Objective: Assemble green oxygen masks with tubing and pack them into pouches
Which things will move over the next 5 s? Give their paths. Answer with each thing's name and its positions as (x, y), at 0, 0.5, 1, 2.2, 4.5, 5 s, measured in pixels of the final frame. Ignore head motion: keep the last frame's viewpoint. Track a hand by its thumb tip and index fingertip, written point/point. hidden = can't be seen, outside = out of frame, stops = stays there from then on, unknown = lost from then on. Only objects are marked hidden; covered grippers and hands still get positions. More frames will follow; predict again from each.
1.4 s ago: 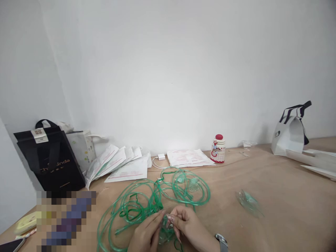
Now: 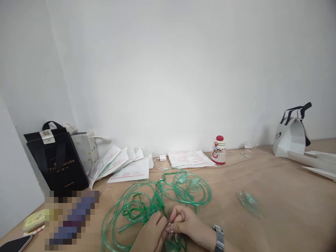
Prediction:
clear green oxygen mask: (172, 241) (171, 239) (169, 240) (175, 226) (169, 225) (169, 224)
left hand: (165, 227)/(168, 232) (164, 224)/(166, 232) (164, 223)/(164, 231) (163, 225)/(163, 239) (162, 217)/(159, 222) (159, 215)/(157, 211)
right hand: (167, 229)/(172, 221) (169, 210)/(171, 220) (168, 213)/(173, 220) (175, 200)/(177, 217) unknown

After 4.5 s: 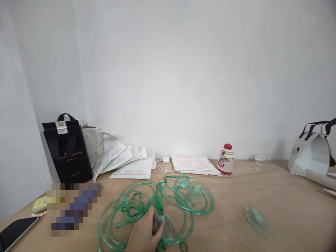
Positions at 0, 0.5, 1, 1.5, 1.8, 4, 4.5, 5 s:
clear green oxygen mask: (167, 230) (167, 229) (166, 230) (162, 216) (161, 214) (121, 191) (152, 209) (159, 219)
green elastic strap: (181, 246) (182, 246) (176, 240) (170, 235) (170, 231) (166, 208) (168, 222) (157, 232)
left hand: (161, 220)/(157, 225) (158, 217)/(156, 214) (162, 222)/(165, 214) (155, 208)/(157, 206) (155, 208)/(156, 206) (116, 184)/(116, 185) (146, 198)/(149, 199) (156, 211)/(160, 208)

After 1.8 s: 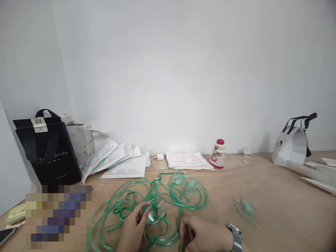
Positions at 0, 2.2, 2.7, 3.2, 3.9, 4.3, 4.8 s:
clear green oxygen mask: (156, 213) (113, 191) (147, 208) (153, 218) (155, 217) (161, 222) (158, 224)
green elastic strap: (165, 230) (161, 206) (163, 221) (152, 231) (170, 237) (171, 244) (171, 241)
left hand: (150, 207)/(151, 204) (107, 184)/(107, 186) (140, 197)/(143, 198) (151, 210)/(155, 206) (149, 209)/(153, 204) (153, 217)/(159, 208) (154, 218)/(162, 211)
right hand: outside/(183, 241) (196, 198)/(188, 192) (176, 204)/(173, 220) (154, 243)/(155, 242) (166, 211)/(158, 217) (160, 222)/(165, 246) (163, 220)/(166, 241)

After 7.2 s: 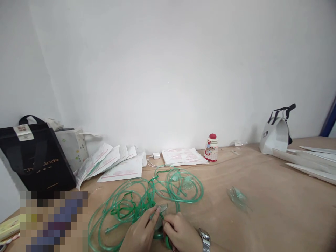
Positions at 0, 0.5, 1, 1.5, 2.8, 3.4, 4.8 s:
clear green oxygen mask: (160, 220) (161, 222) (160, 222) (156, 234) (160, 242) (157, 231) (161, 223)
green elastic strap: (167, 241) (168, 242) (167, 239) (168, 238) (167, 240) (163, 233) (150, 215)
left hand: (152, 223)/(161, 209) (153, 225)/(159, 212) (152, 224)/(159, 214) (155, 215)/(154, 225) (161, 223)/(159, 226) (152, 215)/(153, 223) (156, 218)/(155, 208)
right hand: (166, 222)/(170, 236) (165, 219)/(168, 235) (162, 219)/(164, 232) (160, 221)/(161, 232) (166, 225)/(163, 228) (162, 221)/(160, 220) (165, 210)/(169, 214)

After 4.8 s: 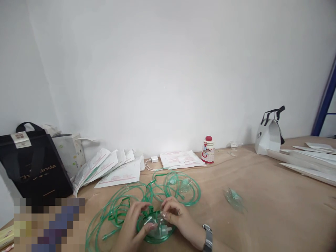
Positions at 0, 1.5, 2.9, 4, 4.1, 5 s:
clear green oxygen mask: (158, 226) (138, 209) (141, 212) (144, 213) (144, 212) (152, 219)
green elastic strap: (147, 218) (139, 230) (140, 231) (142, 232) (142, 232) (142, 239)
metal nose clip strip: hidden hidden (171, 197) (168, 203) (167, 206) (161, 208)
left hand: (153, 222)/(152, 211) (135, 201)/(137, 201) (141, 206)/(142, 205) (143, 207)/(144, 205) (145, 208)/(145, 206) (150, 204)/(152, 211)
right hand: (162, 212)/(166, 216) (165, 205)/(155, 198) (170, 193)/(172, 193) (166, 194)/(169, 200) (165, 196)/(168, 202) (162, 205)/(163, 209)

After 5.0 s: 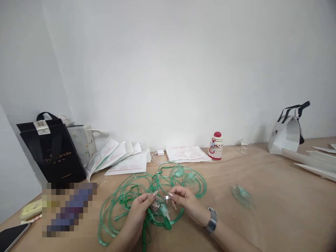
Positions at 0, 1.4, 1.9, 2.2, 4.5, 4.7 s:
clear green oxygen mask: (159, 206) (160, 217) (160, 215) (161, 216) (167, 211) (168, 211)
metal nose clip strip: (167, 197) (164, 200) (162, 205) (163, 207) (166, 210) (168, 210)
left hand: (157, 193)/(159, 199) (160, 197)/(161, 202) (159, 197)/(156, 206) (160, 198)/(156, 207) unknown
right hand: (170, 194)/(169, 199) (167, 201)/(172, 205) (165, 205)/(171, 208) (165, 209)/(172, 210) (169, 212)/(174, 216) (168, 209)/(173, 211)

